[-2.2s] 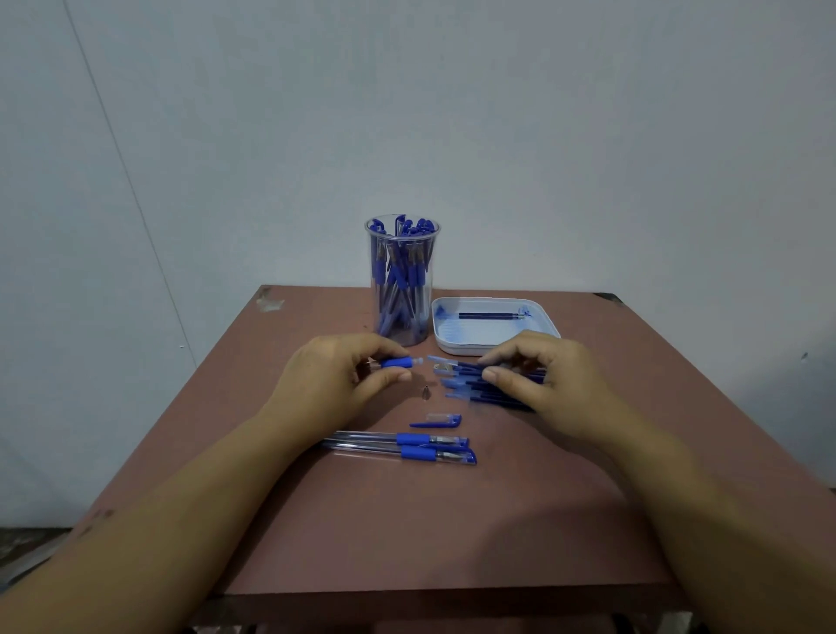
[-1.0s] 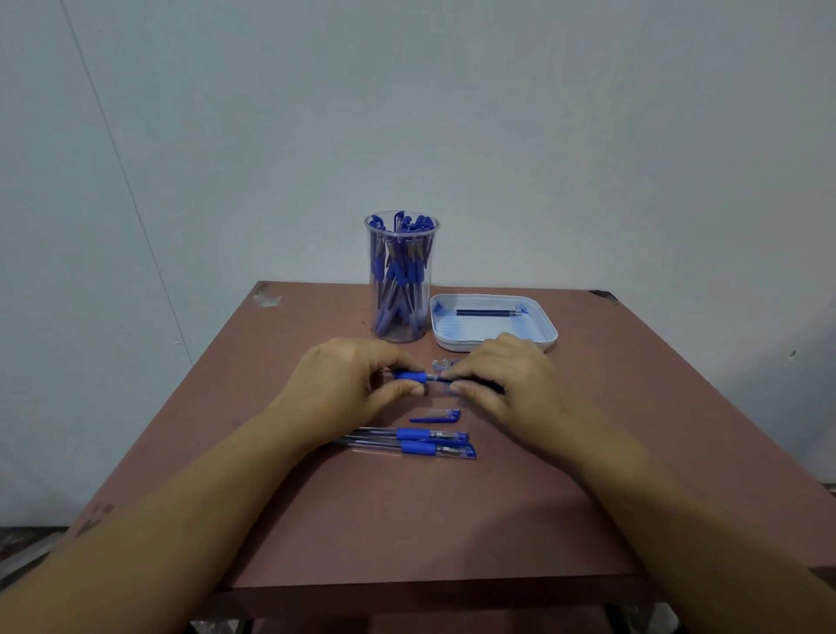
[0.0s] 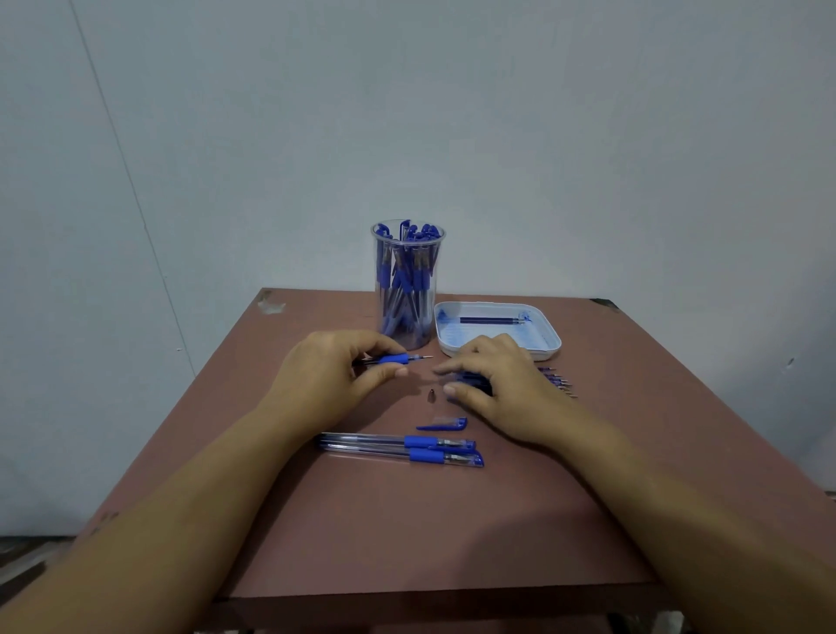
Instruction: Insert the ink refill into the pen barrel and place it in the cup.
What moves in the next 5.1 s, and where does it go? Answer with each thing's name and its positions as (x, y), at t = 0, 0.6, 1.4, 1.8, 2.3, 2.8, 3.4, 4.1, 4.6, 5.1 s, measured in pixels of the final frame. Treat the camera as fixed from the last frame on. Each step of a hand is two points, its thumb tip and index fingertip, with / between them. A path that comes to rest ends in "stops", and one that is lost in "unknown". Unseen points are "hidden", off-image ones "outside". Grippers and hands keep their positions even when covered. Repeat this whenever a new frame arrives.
clear pen with blue grip: (387, 359) (390, 363) (409, 372) (414, 377) (417, 372) (419, 374) (402, 366) (407, 371) (417, 371) (473, 226)
small metal pen tip cone: (432, 395) (459, 358) (444, 373) (447, 377) (455, 372) (454, 374) (438, 367) (445, 373) hidden hidden
clear pen cap with blue clip: (445, 424) (445, 424) (445, 424) (445, 424) (445, 424) (445, 424) (445, 424) (463, 371) (461, 368) (532, 213)
left hand: (406, 364)/(404, 349) (414, 370)/(411, 353) (429, 380)/(432, 362) (435, 383)/(436, 367) (433, 377)/(435, 359) (436, 380)/(437, 362) (416, 370)/(417, 356) (416, 377)/(424, 359) (425, 377)/(430, 357) (401, 296)/(382, 223)
right hand: (443, 382)/(429, 365) (459, 364)/(456, 356) (444, 375)/(439, 372) (445, 374)/(440, 373) (449, 380)/(446, 359) (452, 371)/(450, 371) (450, 409)/(443, 404) (467, 369)/(466, 363) (452, 369)/(450, 365) (525, 207)/(531, 197)

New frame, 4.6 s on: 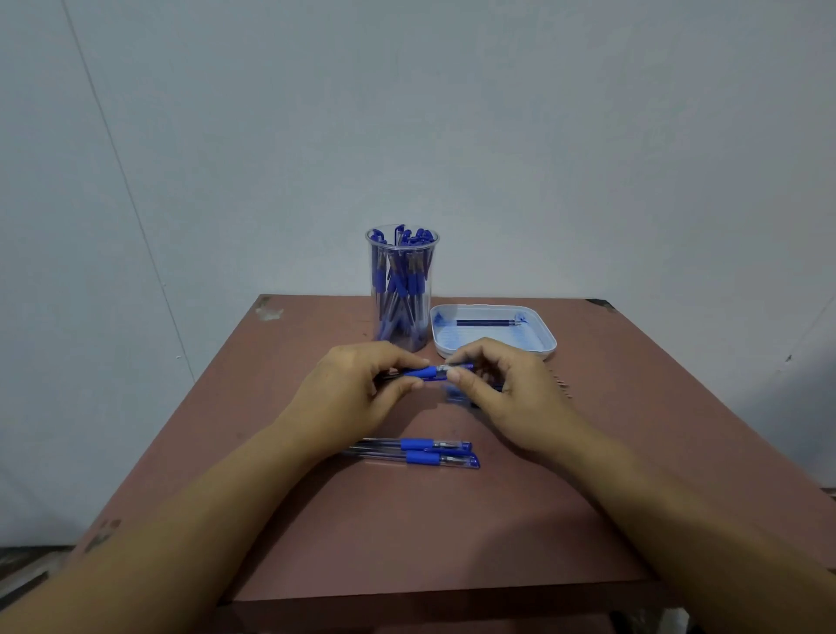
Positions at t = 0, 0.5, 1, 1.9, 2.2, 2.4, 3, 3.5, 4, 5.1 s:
clear pen with blue grip: (413, 374) (466, 229) (412, 236) hidden hidden hidden hidden hidden hidden hidden
clear pen cap with blue clip: (456, 370) (523, 215) (432, 205) hidden hidden hidden hidden hidden hidden hidden
clear pen with blue grip: (392, 443) (392, 443) (392, 443) (392, 443) (392, 443) (403, 443) (418, 393) (410, 388) (410, 396) (381, 387)
clear pen cap with blue clip: (453, 447) (453, 447) (453, 447) (453, 447) (453, 447) (448, 442) (447, 394) (452, 383) (451, 393) (459, 377)
left hand: (420, 380)/(425, 360) (396, 300)/(376, 229) (400, 312)/(386, 230) (433, 464)/(439, 365) (445, 470)/(441, 392) (446, 468)/(441, 391) (433, 409)/(432, 375) (433, 392)/(430, 378) (424, 401)/(437, 384) (399, 390)/(411, 372)
right hand: (447, 371)/(444, 367) (516, 210)/(522, 200) (427, 208)/(435, 197) (458, 382)/(455, 372) (449, 435)/(447, 431) (447, 433)/(442, 433) (451, 391)/(444, 385) (447, 387)/(442, 377) (450, 396)/(443, 385) (473, 385)/(474, 379)

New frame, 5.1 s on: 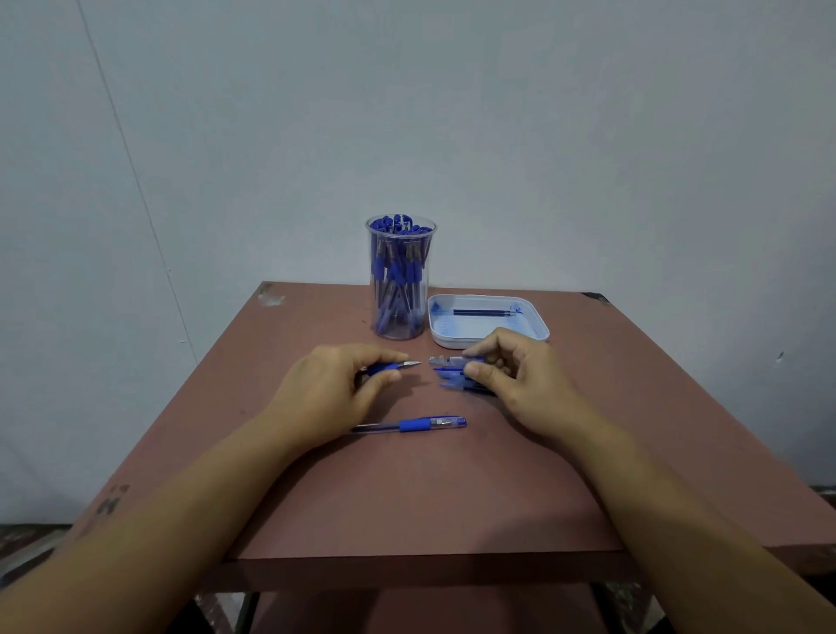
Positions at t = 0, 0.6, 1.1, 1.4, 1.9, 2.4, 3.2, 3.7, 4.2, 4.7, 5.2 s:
clear pen with blue grip: (378, 369) (396, 374) (398, 373) (396, 372) (398, 374) (397, 372) (385, 363) (388, 364) (393, 367) (390, 366) (384, 362)
clear pen cap with blue clip: (452, 361) (448, 406) stops
small metal pen tip cone: (411, 363) (434, 369) (438, 371) (437, 372) (435, 372) (433, 369) (436, 388) stops
blue ink refill: hidden hidden hidden hidden hidden hidden (425, 359) (430, 359) (436, 364) (442, 362) (484, 361)
right hand: (466, 369)/(466, 363) (451, 387)/(446, 373) (434, 376)/(432, 364) (431, 380)/(431, 364) (435, 364)/(430, 372) (432, 376)/(429, 364) (434, 389)/(418, 383) (435, 365)/(438, 354) (434, 372)/(429, 355) (455, 365)/(447, 357) (489, 367)/(485, 363)

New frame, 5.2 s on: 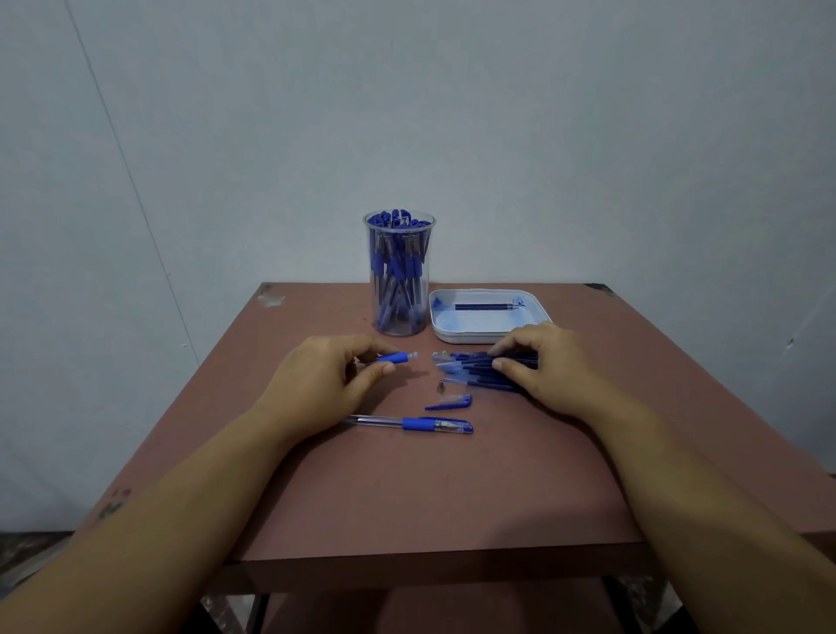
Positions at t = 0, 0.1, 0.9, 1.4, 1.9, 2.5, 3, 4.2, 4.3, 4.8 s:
blue ink refill: (482, 309) (482, 309) (482, 309) (477, 312) (474, 312) (462, 354) (470, 352) (461, 358) (463, 359) (453, 364)
right hand: (493, 361)/(488, 357) (492, 362)/(487, 357) (480, 307)/(473, 304) (479, 315)/(471, 303) (478, 311)/(475, 312) (471, 359)/(467, 357) (478, 353)/(474, 352) (472, 359)/(467, 359) (471, 359)/(467, 358) (458, 367)/(443, 364)

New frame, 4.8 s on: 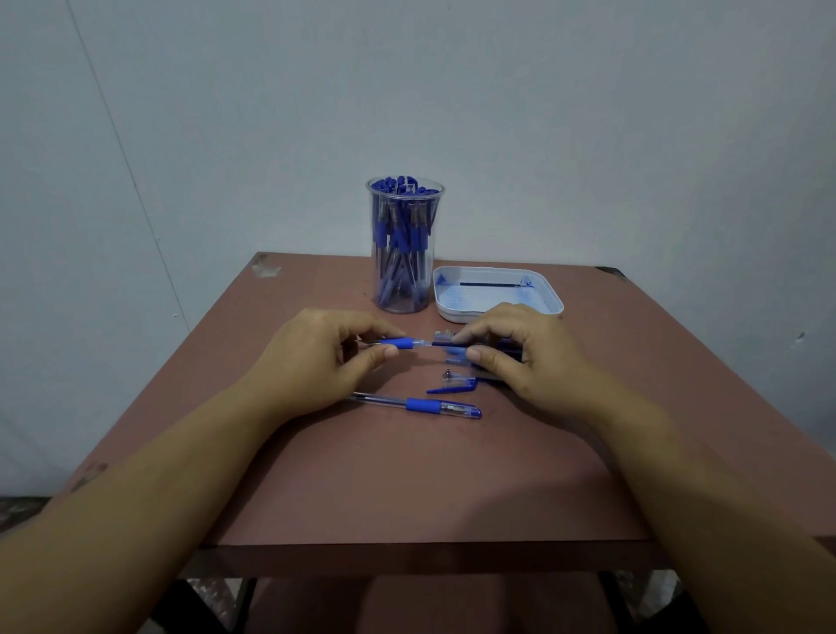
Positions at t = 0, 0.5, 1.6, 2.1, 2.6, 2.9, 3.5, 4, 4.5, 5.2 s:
clear pen with blue grip: (387, 344) (388, 338) (388, 338) (395, 342) (397, 340) (398, 341) (399, 345) (399, 344) (404, 348) (392, 345)
clear pen cap with blue clip: (455, 384) (455, 384) (455, 384) (455, 384) (455, 384) (455, 384) (455, 384) (455, 384) (455, 384) (459, 345)
small metal pen tip cone: (447, 374) (447, 374) (444, 368) (437, 339) (442, 338) (442, 338) (439, 341) (442, 344) (447, 346) (435, 344)
blue ink refill: (460, 344) (445, 335) (428, 335) hidden hidden hidden hidden hidden hidden hidden
left hand: (393, 346)/(404, 333) (394, 343)/(406, 329) (393, 343)/(405, 327) (400, 348)/(411, 333) (404, 345)/(415, 331) (404, 345)/(416, 331) (407, 347)/(418, 333) (406, 347)/(418, 331) (411, 350)/(424, 336) (398, 351)/(411, 336)
right hand: (463, 347)/(448, 343) (473, 334)/(463, 331) (440, 362)/(441, 368) (444, 341)/(435, 332) (434, 350)/(434, 326) (433, 345)/(431, 317) (437, 341)/(436, 337) (433, 354)/(436, 334) (438, 351)/(440, 345) (458, 349)/(458, 341)

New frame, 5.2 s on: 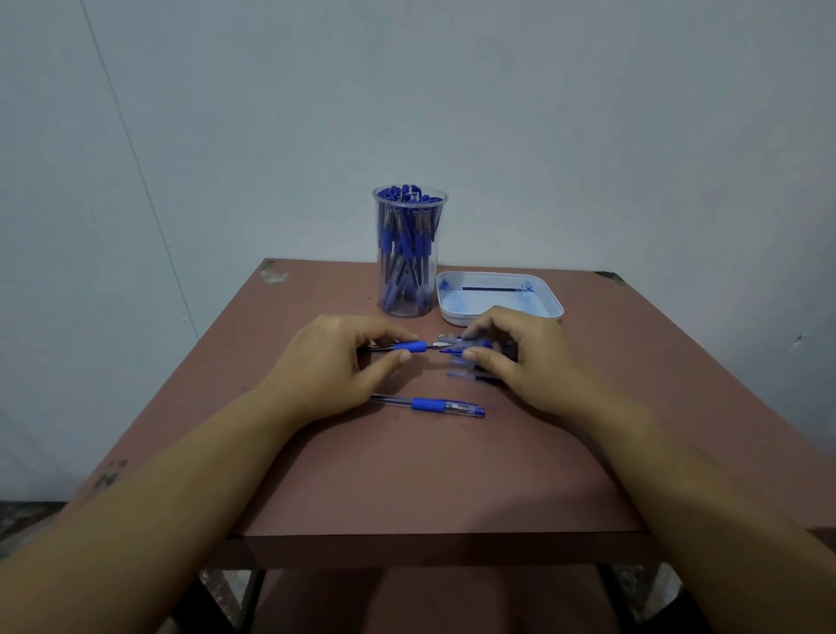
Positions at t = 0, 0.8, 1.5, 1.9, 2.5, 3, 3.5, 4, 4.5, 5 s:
clear pen with blue grip: (398, 346) (415, 350) (490, 153) (439, 190) hidden hidden hidden hidden hidden hidden
clear pen cap with blue clip: (462, 346) (460, 345) (549, 123) (461, 149) hidden hidden hidden hidden hidden hidden
clear pen with blue grip: (410, 403) (410, 403) (410, 403) (410, 403) (410, 403) (409, 404) (421, 368) (414, 357) (405, 364) (408, 348)
clear pen cap with blue clip: (465, 409) (465, 409) (465, 409) (465, 409) (465, 409) (459, 396) (461, 358) (452, 352) (457, 355) (446, 399)
left hand: (404, 352)/(416, 337) (418, 352)/(428, 338) (408, 264)/(393, 185) (408, 263)/(391, 188) (403, 265)/(381, 184) (449, 423)/(435, 342) (445, 384)/(435, 346) (437, 357)/(430, 350) (442, 363)/(406, 365) (394, 346)/(410, 329)
right hand: (461, 350)/(461, 342) (445, 352)/(442, 344) (535, 129)/(569, 116) (454, 164)/(467, 143) (451, 234)/(443, 225) (443, 402)/(439, 391) (451, 352)/(454, 352) (452, 354)/(455, 351) (456, 359)/(458, 354) (446, 407)/(451, 393)

